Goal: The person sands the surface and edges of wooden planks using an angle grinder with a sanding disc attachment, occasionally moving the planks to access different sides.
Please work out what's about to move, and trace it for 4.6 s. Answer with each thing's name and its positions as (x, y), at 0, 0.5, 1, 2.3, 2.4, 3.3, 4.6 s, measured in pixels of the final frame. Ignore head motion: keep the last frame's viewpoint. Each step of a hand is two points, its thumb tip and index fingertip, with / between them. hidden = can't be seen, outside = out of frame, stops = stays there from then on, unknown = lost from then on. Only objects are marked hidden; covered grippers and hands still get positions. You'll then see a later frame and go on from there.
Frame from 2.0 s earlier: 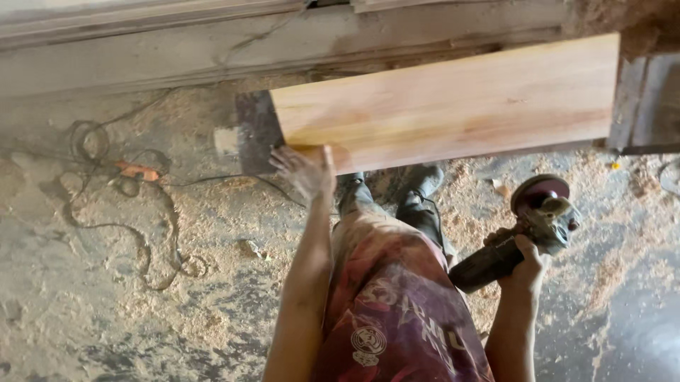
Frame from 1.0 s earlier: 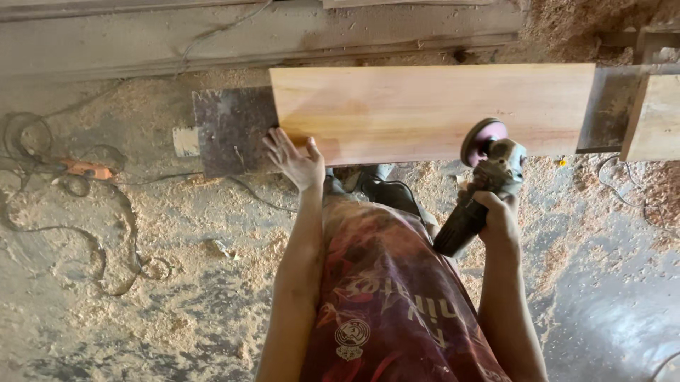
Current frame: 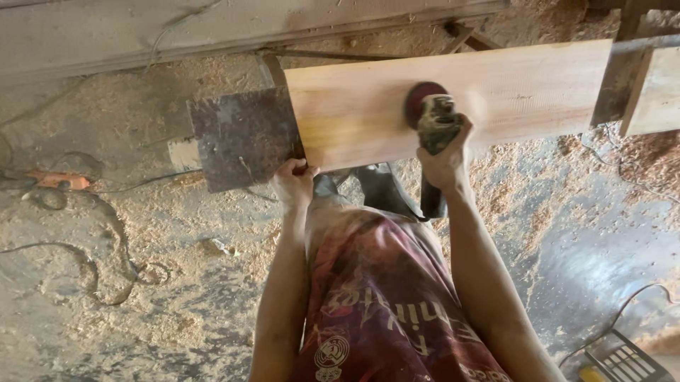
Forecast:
angle grinder with maroon sanding disc: (437, 135) (356, 138) (414, 148) (483, 169) (514, 175) (493, 184) (542, 179)
pale smooth wooden plank: (452, 104) (462, 113) (462, 113) (468, 118) (469, 124) (462, 131) (451, 115)
left hand: (314, 166)/(305, 164) (392, 200)/(382, 166) (434, 210)/(422, 180) (329, 113)/(293, 101) (329, 113)/(293, 101) (325, 131)/(286, 119) (316, 124)/(279, 111)
right hand: (426, 152)/(461, 115) (354, 155)/(382, 113) (409, 167)/(443, 130) (470, 184)/(511, 158) (497, 184)/(540, 165) (480, 199)/(518, 184) (528, 186)/(557, 180)

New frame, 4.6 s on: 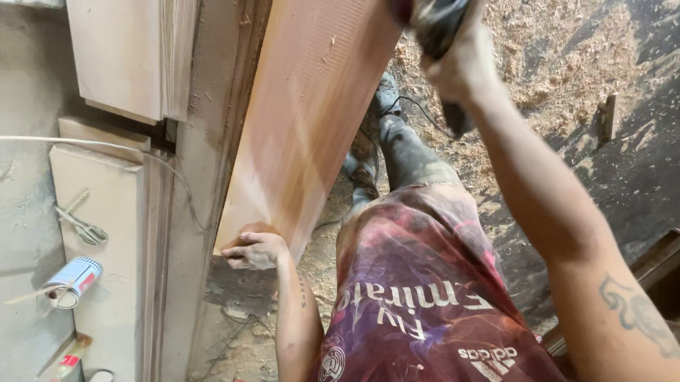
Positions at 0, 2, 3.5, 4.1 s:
angle grinder with maroon sanding disc: (438, 30) (266, 175) (262, 122) (246, 177)
pale smooth wooden plank: (310, 90) (232, 148) stops
left hand: (243, 234)/(220, 255) (322, 211)/(304, 193) (316, 149)/(283, 125) (286, 192)/(253, 176)
right hand: (434, 54)/(455, 6) (285, 189)/(261, 148) (271, 141)/(250, 96) (248, 190)/(245, 157)

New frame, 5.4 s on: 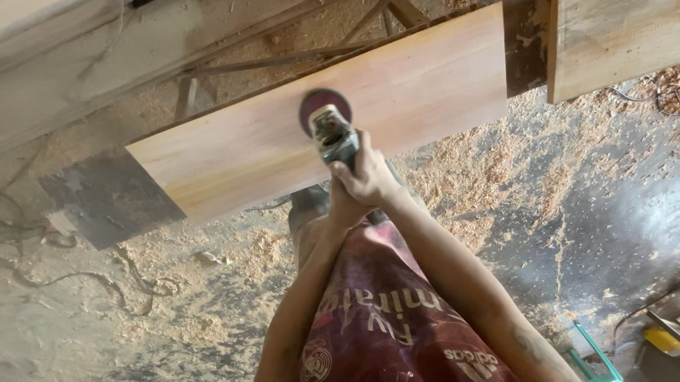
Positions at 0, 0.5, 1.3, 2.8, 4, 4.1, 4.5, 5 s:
angle grinder with maroon sanding disc: (339, 149) (441, 106) (395, 129) (327, 122) (522, 39) (510, 45) (328, 109) (281, 143)
left hand: (385, 181)/(366, 152) (470, 170)/(436, 122) (423, 160)/(411, 139) (383, 166)/(361, 130) (517, 110)/(497, 61) (501, 118)/(482, 66) (371, 165)/(338, 114) (334, 187)/(307, 147)
right hand: (341, 159)/(359, 128) (436, 117)/(453, 97) (397, 139)/(415, 112) (328, 134)/(343, 101) (528, 28)/(537, 25) (512, 40)/(520, 34) (320, 120)/(336, 94) (275, 157)/(288, 129)

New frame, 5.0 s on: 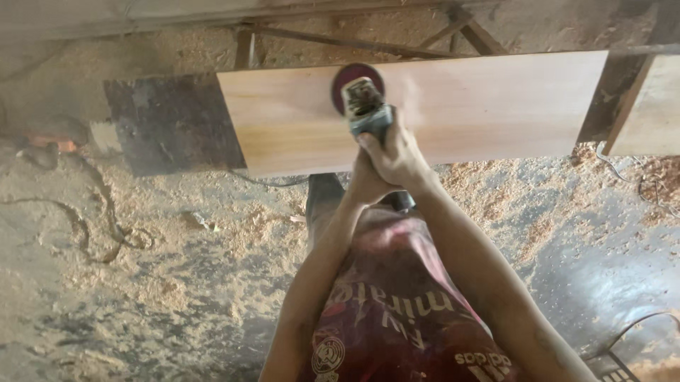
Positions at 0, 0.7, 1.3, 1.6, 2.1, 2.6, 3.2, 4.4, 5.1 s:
angle grinder with maroon sanding disc: (371, 123) (553, 99) (482, 110) (354, 135) (303, 156) (395, 150) (488, 148) (328, 115) (482, 98)
pale smooth wooden plank: (414, 115) (414, 115) (414, 115) (414, 115) (414, 115) (414, 115) (414, 115) (414, 115) (371, 108)
left hand: (412, 182)/(390, 135) (551, 168)/(535, 111) (489, 171)/(464, 129) (384, 191)/(353, 147) (346, 209)/(305, 163) (417, 210)/(387, 165) (460, 212)/(457, 157) (355, 182)/(321, 128) (341, 167)/(312, 113)
right hand: (366, 135)/(382, 111) (553, 102)/(561, 95) (479, 115)/(493, 103) (346, 145)/(368, 124) (296, 171)/(313, 150) (389, 161)/(401, 145) (486, 149)/(478, 144) (323, 124)/(332, 108) (491, 95)/(475, 88)

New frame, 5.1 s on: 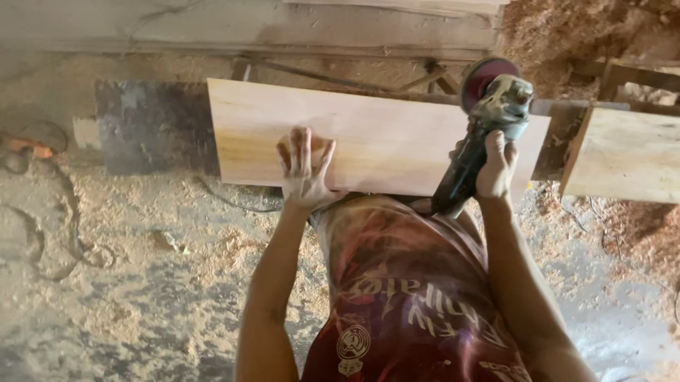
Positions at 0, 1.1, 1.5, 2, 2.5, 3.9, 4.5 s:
angle grinder with maroon sanding disc: (487, 133) (316, 144) (386, 150) (339, 161) (421, 161) (576, 194) (399, 209)
pale smooth wooden plank: (377, 143) (443, 141) stops
left hand: (352, 191)/(333, 139) (362, 196)/(322, 162) (402, 215)/(373, 166) (386, 212)/(348, 169) (423, 224)/(403, 173) (562, 250)/(545, 200) (434, 254)/(410, 215)
right hand: (495, 129)/(479, 125) (313, 151)/(323, 140) (382, 156)/(385, 155) (336, 170)/(345, 157) (413, 166)/(413, 156) (574, 196)/(563, 191) (398, 220)/(409, 197)

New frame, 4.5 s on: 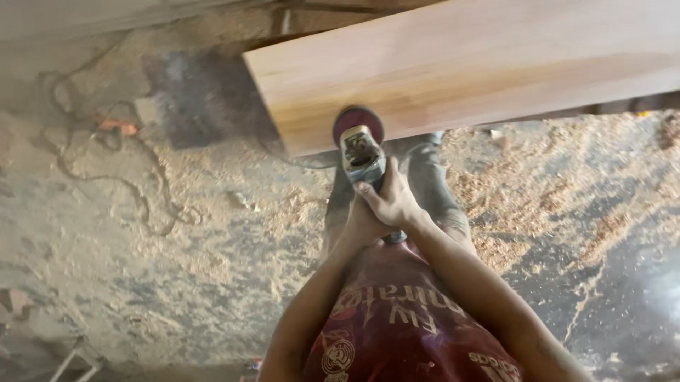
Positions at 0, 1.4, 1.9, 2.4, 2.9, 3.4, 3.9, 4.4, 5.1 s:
angle grinder with maroon sanding disc: (365, 171) (598, 237) (555, 276) (553, 275) (572, 246) (561, 181) (363, 105) (449, 125) outside
pale smooth wooden plank: (462, 70) (426, 68) (443, 60) (441, 93) (490, 59) (559, 55) (593, 43) (592, 34) (553, 52)
left hand: (404, 219)/(381, 177) (391, 135)/(428, 98) (388, 128)/(424, 94) (374, 120)/(402, 102) (446, 90)/(473, 63) (346, 76)/(335, 32) (364, 32)/(354, 29) (372, 37)/(353, 32) (362, 42)/(354, 30)
right hand: (359, 183)/(378, 158) (593, 238)/(595, 221) (550, 274)/(554, 262) (550, 278)/(554, 263) (558, 242)/(591, 245) (520, 192)/(641, 154) (357, 142)/(396, 31) (426, 157)/(501, 48) (643, 182)/outside

